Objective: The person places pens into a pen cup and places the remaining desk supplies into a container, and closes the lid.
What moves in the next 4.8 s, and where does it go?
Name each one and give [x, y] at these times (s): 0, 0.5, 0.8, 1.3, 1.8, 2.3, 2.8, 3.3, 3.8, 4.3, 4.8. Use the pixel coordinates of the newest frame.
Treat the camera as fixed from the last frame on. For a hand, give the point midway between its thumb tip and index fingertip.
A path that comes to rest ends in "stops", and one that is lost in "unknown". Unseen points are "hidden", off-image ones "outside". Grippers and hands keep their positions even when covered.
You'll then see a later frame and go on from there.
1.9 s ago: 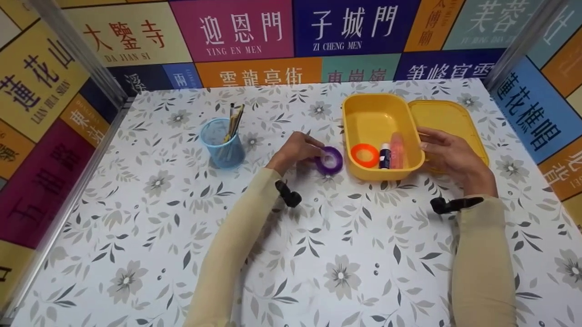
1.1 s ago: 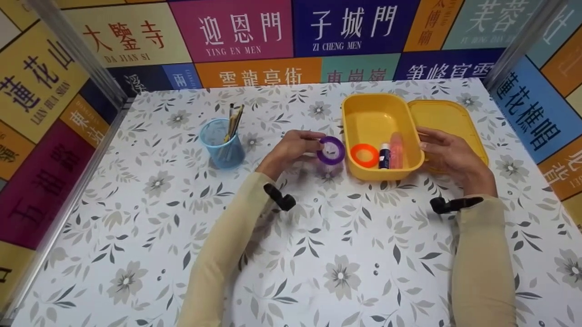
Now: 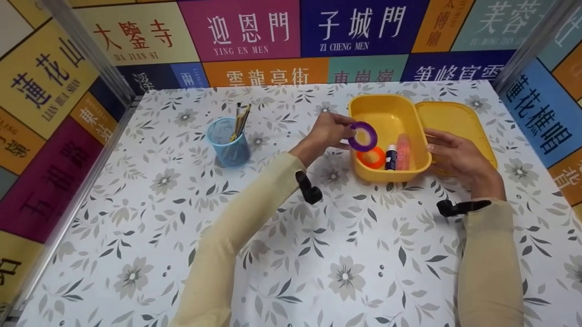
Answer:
purple tape roll: [362, 137] [370, 143] [372, 143] [376, 148] [368, 149] stops
left hand: [361, 124] [369, 131] [372, 131] [376, 133] [368, 125] [359, 126] [359, 133] stops
right hand: [428, 133] [428, 134] [429, 133] [429, 133] [429, 133] [429, 134] [429, 134] [429, 133] [429, 133] [432, 133] [452, 128]

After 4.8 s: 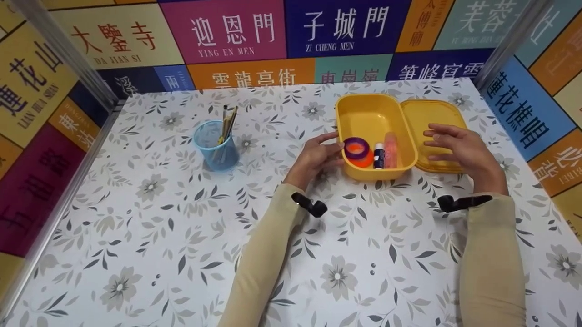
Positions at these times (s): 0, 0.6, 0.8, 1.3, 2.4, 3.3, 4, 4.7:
yellow container lid: [437, 134] [437, 134] [437, 134] [438, 135] [443, 134] [446, 125] [466, 106] [463, 99]
right hand: [436, 125] [476, 127] [482, 135] [476, 149] [485, 145] [490, 136] [515, 121] [514, 120]

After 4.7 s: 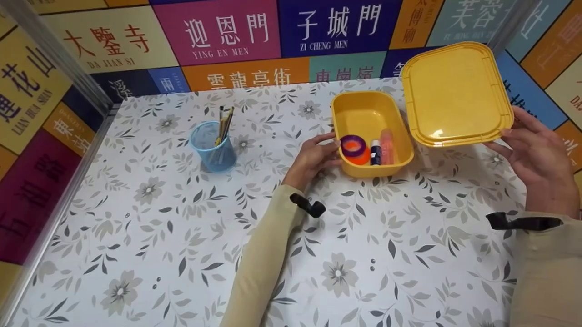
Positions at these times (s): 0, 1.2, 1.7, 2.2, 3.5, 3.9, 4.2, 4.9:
yellow container lid: [457, 94] [445, 92] [437, 91] [430, 90] [413, 97] [411, 98] [404, 101] [394, 100]
left hand: [345, 135] [345, 136] [344, 136] [345, 136] [342, 129] [349, 114] [359, 95] [382, 79]
right hand: [507, 114] [491, 103] unknown

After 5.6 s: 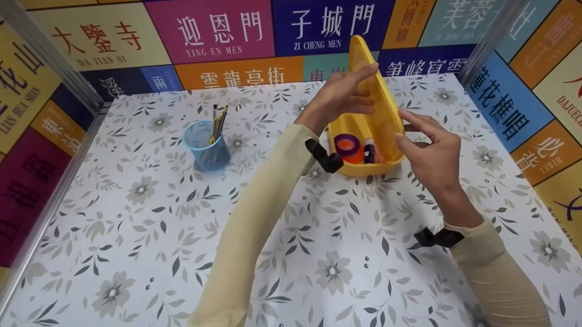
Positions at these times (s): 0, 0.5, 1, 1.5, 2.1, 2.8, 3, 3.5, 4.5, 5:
yellow container lid: [376, 99] [362, 102] [364, 107] [364, 109] [366, 114] [370, 117] [371, 120] [368, 125] stops
left hand: [377, 71] [371, 80] [363, 88] [355, 87] [347, 94] [337, 97] [338, 105] [336, 112] [337, 111] [343, 125]
right hand: [402, 118] [382, 132] [374, 139] [391, 127] [409, 111] [412, 113] [412, 114] [407, 117] [398, 120] [390, 133]

